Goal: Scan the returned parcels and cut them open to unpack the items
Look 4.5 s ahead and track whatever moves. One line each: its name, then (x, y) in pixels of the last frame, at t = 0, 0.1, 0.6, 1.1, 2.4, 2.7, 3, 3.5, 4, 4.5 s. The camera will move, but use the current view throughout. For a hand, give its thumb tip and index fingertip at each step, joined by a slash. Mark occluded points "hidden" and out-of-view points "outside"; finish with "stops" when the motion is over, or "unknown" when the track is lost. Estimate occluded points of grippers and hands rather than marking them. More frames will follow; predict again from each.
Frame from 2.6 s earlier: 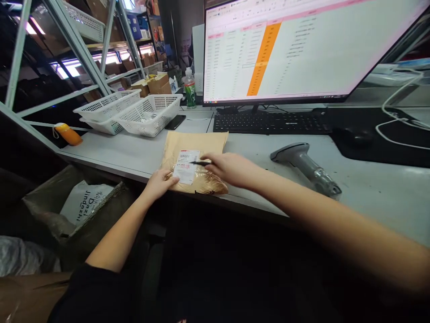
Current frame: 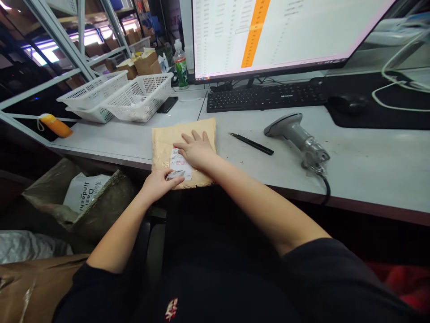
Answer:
yellow padded envelope: (183, 151) (185, 153) (194, 145) (190, 144) (191, 142) (194, 144) (194, 147) (194, 146) (195, 147) (195, 153)
black utility knife: (253, 144) (253, 144) (239, 136) (198, 144) hidden hidden (239, 143) (262, 151) stops
left hand: (181, 177)/(175, 180) (181, 173)/(177, 174) (189, 165)/(180, 162) (183, 160)/(182, 161) (181, 161)/(179, 162) (181, 161)/(180, 162) (188, 165)/(184, 164) (188, 173)/(184, 179) (208, 172)/(194, 170) (181, 199)/(188, 197)
right hand: (179, 149)/(174, 144) (182, 146)/(178, 141) (241, 139)/(238, 133) (209, 145)/(205, 142) (191, 162)/(200, 161) unknown

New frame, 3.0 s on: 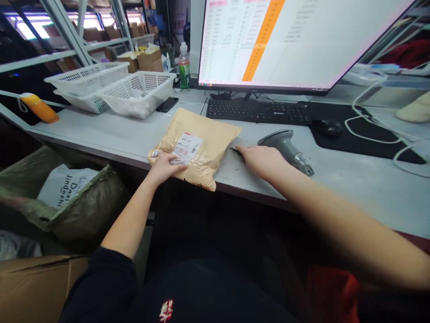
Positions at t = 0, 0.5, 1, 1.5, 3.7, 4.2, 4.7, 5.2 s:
yellow padded envelope: (195, 148) (207, 147) (209, 149) (210, 156) (170, 130) (105, 139) (112, 135) (111, 137)
black utility knife: (236, 150) (255, 159) stops
white and yellow plastic pouch: hidden hidden hidden (177, 184) hidden hidden (249, 125) (198, 147)
left hand: (187, 165)/(182, 164) (188, 174)/(182, 180) (206, 174)/(192, 172) (177, 200)/(184, 198) (116, 128)/(113, 122) (60, 158)/(54, 155) (91, 124)/(66, 122) (125, 158)/(124, 140)
right hand: (248, 150)/(237, 145) (182, 146)/(176, 142) (184, 146)/(177, 142) (188, 144)/(182, 139) unknown

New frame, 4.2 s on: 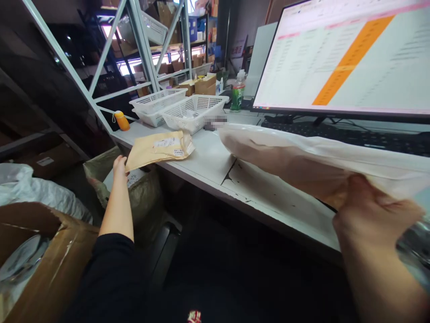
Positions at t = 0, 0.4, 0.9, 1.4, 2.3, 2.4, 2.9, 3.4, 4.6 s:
yellow padded envelope: (160, 149) (166, 147) (166, 149) (132, 182) (119, 192) stops
white and yellow plastic pouch: hidden (320, 159) (244, 170) (247, 173) (269, 159) (289, 137) (224, 174) (221, 160) (214, 163)
gray barcode scanner: (400, 203) (400, 203) (400, 203) (400, 203) (400, 203) (400, 203) (400, 203) (354, 195) (420, 207)
left hand: (127, 158)/(123, 155) (152, 136)/(136, 133) (170, 166)/(172, 152) (124, 173)/(123, 175) (221, 155)/(227, 152) (221, 118)/(217, 125) (214, 151)/(212, 150) (200, 150)/(202, 143) (198, 149)/(201, 148)

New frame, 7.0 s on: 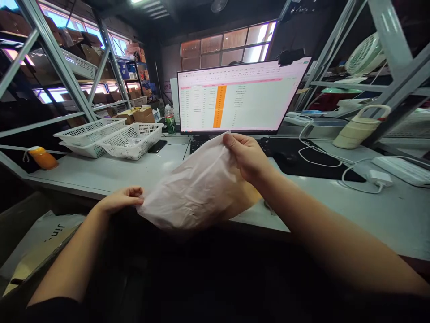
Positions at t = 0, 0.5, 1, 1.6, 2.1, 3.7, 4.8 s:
white and yellow plastic pouch: (198, 187) (173, 195) (190, 254) (167, 203) (158, 200) (175, 218) (159, 214)
left hand: (143, 202)/(140, 199) (98, 173)/(92, 173) (166, 183)/(163, 188) (117, 155)/(112, 158) (104, 156)/(98, 158) (142, 181)/(135, 183) (85, 178)/(83, 182)
right hand: (221, 136)/(224, 149) (237, 134)/(225, 154) (165, 190)/(175, 189) (210, 205)/(219, 211) (228, 214)/(232, 218) (196, 262)/(183, 208) (223, 232)/(220, 237)

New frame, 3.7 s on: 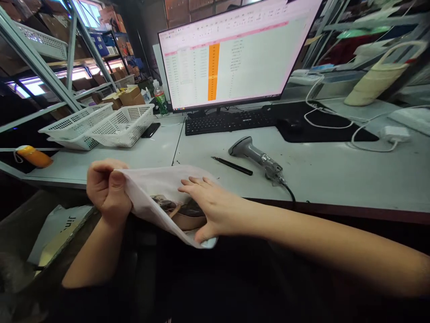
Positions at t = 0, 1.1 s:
white and yellow plastic pouch: (168, 202) (152, 200)
left hand: (121, 168)/(117, 172) (66, 173)/(69, 177)
right hand: (195, 240)/(180, 191) (221, 210)/(219, 215)

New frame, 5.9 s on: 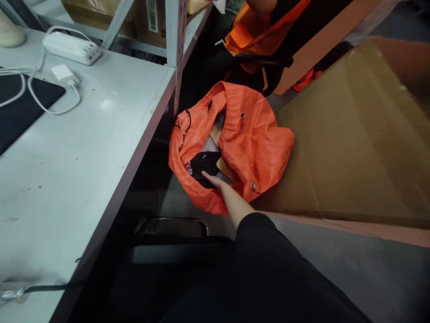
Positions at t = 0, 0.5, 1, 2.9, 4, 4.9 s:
black plastic parcel: (205, 168) (244, 117) hidden hidden hidden hidden
right hand: (206, 170)/(206, 171) (230, 124)/(247, 114) unknown

